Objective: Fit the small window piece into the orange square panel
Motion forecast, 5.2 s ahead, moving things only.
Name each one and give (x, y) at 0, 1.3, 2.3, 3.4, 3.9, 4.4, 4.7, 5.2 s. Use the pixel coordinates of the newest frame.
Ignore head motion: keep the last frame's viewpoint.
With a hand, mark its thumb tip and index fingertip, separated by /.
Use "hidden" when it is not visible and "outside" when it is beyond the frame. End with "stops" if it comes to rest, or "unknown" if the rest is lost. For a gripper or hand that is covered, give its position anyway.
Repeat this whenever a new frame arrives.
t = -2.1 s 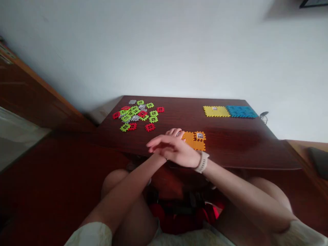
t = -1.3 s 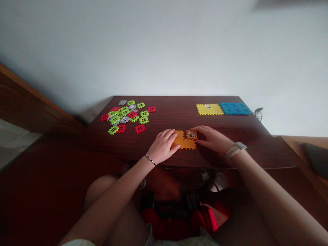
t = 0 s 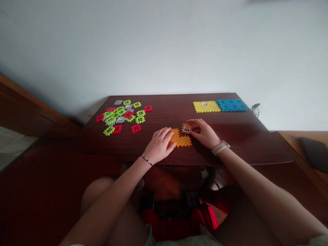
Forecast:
right hand: (190, 132)/(187, 123) (185, 132)/(182, 125) (182, 135)/(179, 126) (182, 136)/(178, 125) (187, 129)/(182, 125) stops

